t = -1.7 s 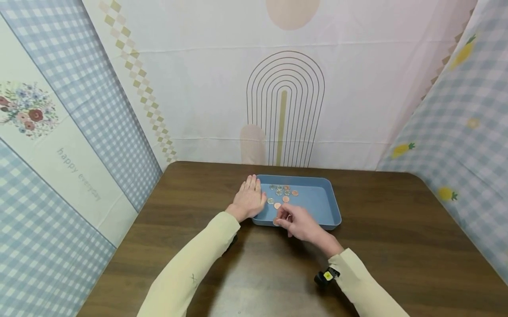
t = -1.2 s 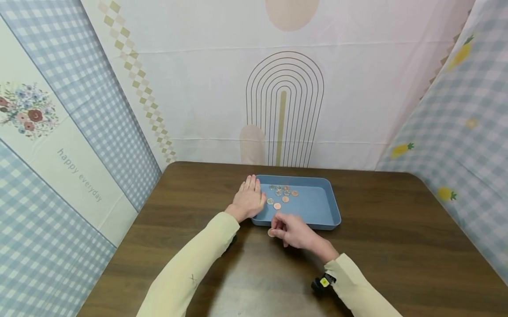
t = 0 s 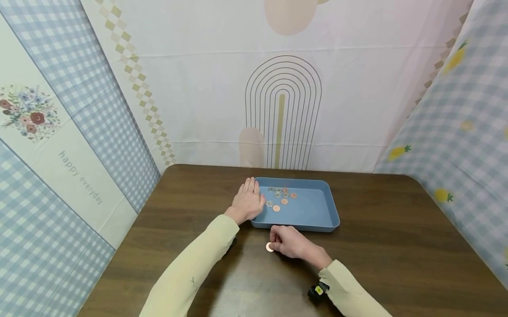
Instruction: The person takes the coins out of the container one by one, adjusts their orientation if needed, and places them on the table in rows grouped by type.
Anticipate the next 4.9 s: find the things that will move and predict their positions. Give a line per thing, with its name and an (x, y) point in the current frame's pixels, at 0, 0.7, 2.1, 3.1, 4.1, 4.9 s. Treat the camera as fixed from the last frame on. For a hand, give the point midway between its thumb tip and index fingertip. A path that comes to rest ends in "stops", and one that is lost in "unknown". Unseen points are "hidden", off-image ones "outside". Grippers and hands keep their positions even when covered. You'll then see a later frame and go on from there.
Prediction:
right hand: (273, 244) (273, 241) (296, 198) stops

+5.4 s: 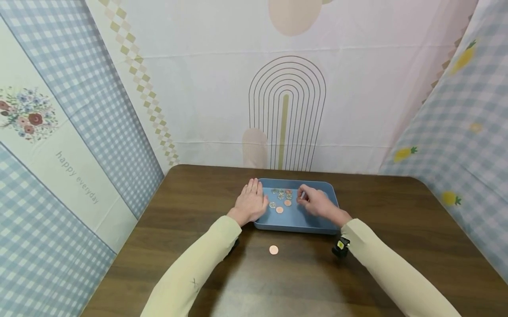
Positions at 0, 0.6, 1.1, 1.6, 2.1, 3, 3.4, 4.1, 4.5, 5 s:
copper coin: (300, 201) (300, 210) (295, 227) (291, 242) (286, 253) (284, 255) stops
right hand: (300, 199) (300, 210) (297, 228) (293, 242) (289, 253) (287, 253) (290, 245) (292, 211) (289, 204) (290, 202)

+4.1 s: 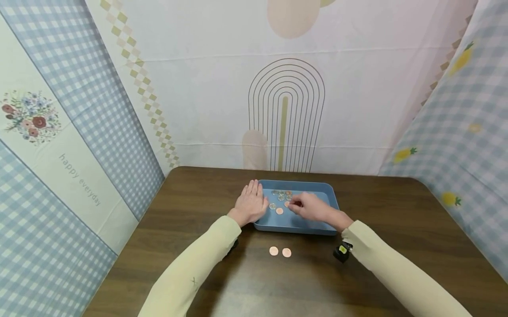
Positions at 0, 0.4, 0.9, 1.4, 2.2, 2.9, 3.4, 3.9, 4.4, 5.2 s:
copper coin: (288, 193) hidden hidden hidden (289, 195) (290, 198) (291, 200) (292, 202) (295, 202) (299, 206)
right hand: (292, 210) (289, 203) (290, 201) (292, 197) (292, 195) (290, 200) (293, 202) (296, 201) (299, 201) (300, 206)

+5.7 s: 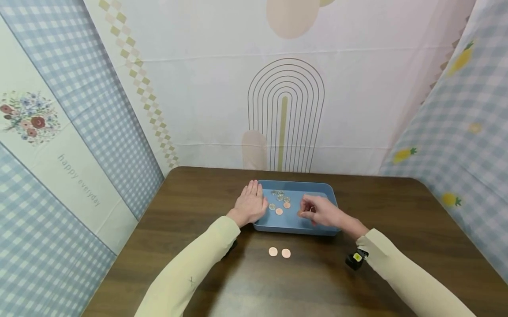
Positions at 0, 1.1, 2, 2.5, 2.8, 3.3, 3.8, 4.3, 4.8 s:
copper coin: (301, 214) (300, 247) (298, 256) (298, 260) stops
right hand: (303, 215) (302, 248) (300, 256) (299, 259) (300, 258) (301, 244) (300, 220) (298, 208) (292, 207)

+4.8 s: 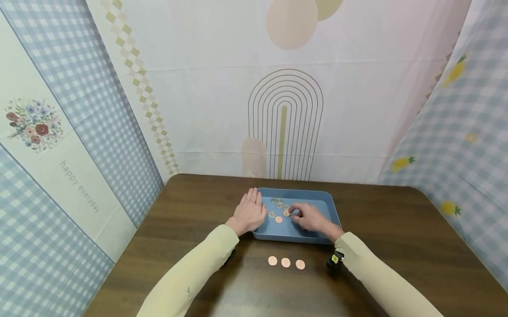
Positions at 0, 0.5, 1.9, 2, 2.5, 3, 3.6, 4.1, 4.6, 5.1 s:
copper coin: (287, 213) (286, 217) (286, 224) (287, 224) (288, 226) (295, 227) (299, 235) (306, 244) (310, 258) (310, 274)
right hand: (291, 216) (287, 217) (287, 225) (287, 225) (288, 226) (294, 225) (302, 234) (309, 242) (312, 255) (311, 273)

